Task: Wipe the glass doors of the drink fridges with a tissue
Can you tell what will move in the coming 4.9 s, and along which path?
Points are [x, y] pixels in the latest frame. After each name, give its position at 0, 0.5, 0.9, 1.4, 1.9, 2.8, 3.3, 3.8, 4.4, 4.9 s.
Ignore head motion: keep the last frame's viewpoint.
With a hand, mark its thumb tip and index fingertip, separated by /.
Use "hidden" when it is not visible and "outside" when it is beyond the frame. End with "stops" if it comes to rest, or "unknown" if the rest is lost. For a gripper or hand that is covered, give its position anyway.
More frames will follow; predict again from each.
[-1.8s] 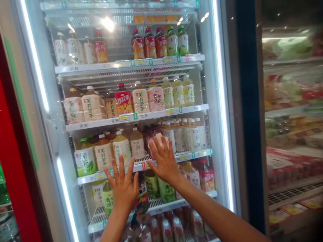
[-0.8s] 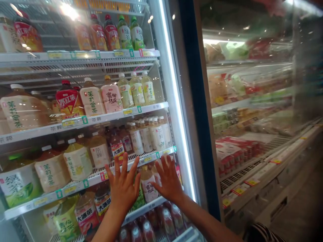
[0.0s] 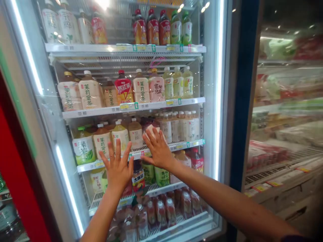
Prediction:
white tissue: [151, 134] [127, 128] [148, 123] [168, 140] [199, 142] [181, 117] [130, 142] [119, 144] [124, 137] [133, 141]
left hand: [133, 156]/[131, 142] [111, 163]/[106, 148] [120, 159]/[117, 145] [154, 150]/[156, 135] [177, 147]/[183, 133] [144, 151]/[144, 137] [120, 157]/[117, 143] [122, 160]/[109, 143] [142, 149]/[141, 134] [145, 154]/[148, 135]
right hand: [139, 154]/[143, 132] [117, 160]/[116, 137] [134, 154]/[136, 131] [164, 159]/[163, 138] [188, 158]/[194, 138] [162, 141]/[173, 121] [127, 164]/[122, 139] [115, 164]/[109, 144] [156, 149]/[153, 131] [159, 155]/[153, 137]

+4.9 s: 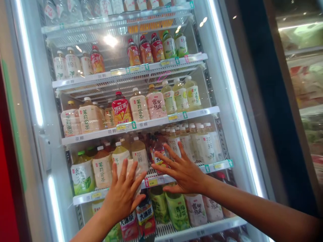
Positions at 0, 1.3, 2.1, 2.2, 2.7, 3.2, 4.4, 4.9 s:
white tissue: [129, 171] [136, 180] [132, 187] [121, 165] [120, 153] [120, 165] [116, 171] [139, 195]
left hand: [145, 187]/[146, 163] [145, 191]/[147, 170] [140, 201]/[144, 180] [136, 188]/[138, 167] [137, 175]/[140, 157] [136, 188]/[139, 169] [133, 190]/[136, 172] [147, 203]/[155, 187]

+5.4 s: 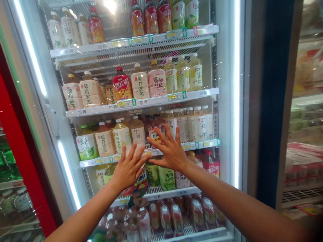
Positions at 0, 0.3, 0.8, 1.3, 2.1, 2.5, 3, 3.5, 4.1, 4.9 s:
white tissue: [135, 154] [121, 151] [115, 167] [109, 166] [126, 165] [117, 176] [107, 181] [129, 164] [164, 159] [112, 131]
left hand: [144, 163]/[149, 147] [137, 162]/[137, 146] [129, 172]/[127, 157] [125, 170]/[124, 155] [139, 172]/[140, 156] [132, 179]/[129, 165] [122, 181]/[118, 168] [143, 174]/[144, 161] [171, 174]/[180, 161] [128, 146]/[129, 129]

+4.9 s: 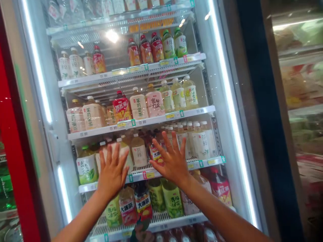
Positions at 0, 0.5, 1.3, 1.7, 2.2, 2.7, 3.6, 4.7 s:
white tissue: [113, 155] [98, 169] [133, 151] [154, 148] [139, 158] [91, 140] [87, 144] [173, 114]
left hand: [130, 170]/[130, 154] [111, 175]/[109, 159] [141, 158]/[147, 142] [162, 159]/[170, 144] [152, 168]/[158, 151] [109, 151]/[105, 136] [108, 154]/[102, 138] [186, 120]/[190, 102]
right hand: [150, 163]/[154, 141] [135, 159]/[133, 137] [166, 147]/[166, 124] [172, 146]/[177, 124] [175, 146]/[179, 127] [162, 142]/[163, 122] [127, 156]/[121, 135] [194, 110]/[202, 90]

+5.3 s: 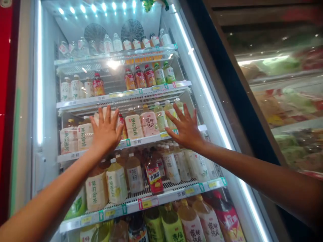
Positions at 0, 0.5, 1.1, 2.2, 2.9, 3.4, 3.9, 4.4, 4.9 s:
white tissue: [106, 121] [88, 142] [83, 158] [112, 160] [141, 151] [154, 147] [152, 156] [150, 177] [148, 179]
left hand: [126, 134]/[123, 119] [103, 150]/[99, 132] [99, 168]/[98, 150] [100, 192]/[90, 166] [119, 180]/[115, 159] [140, 167]/[137, 147] [136, 183]/[131, 163] [132, 201]/[126, 182] [133, 202]/[127, 183]
right hand: [166, 130]/[166, 112] [120, 138]/[119, 117] unknown

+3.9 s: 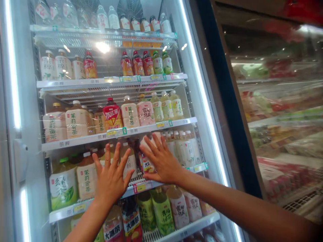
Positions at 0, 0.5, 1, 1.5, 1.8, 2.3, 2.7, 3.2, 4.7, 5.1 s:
white tissue: [151, 143] [149, 163] [147, 165] [156, 178] [161, 168] [169, 169] [157, 169] [145, 155] [156, 152] [160, 151]
left hand: [134, 170]/[131, 150] [130, 186]/[126, 169] stops
right hand: [143, 176]/[141, 144] [130, 187]/[138, 161] [134, 185]/[138, 164] [145, 183]/[143, 166] [141, 184]/[149, 162] [150, 177]/[158, 156] [142, 186]/[147, 162] [138, 175]/[136, 159] [144, 176]/[148, 157] [146, 173]/[152, 154]

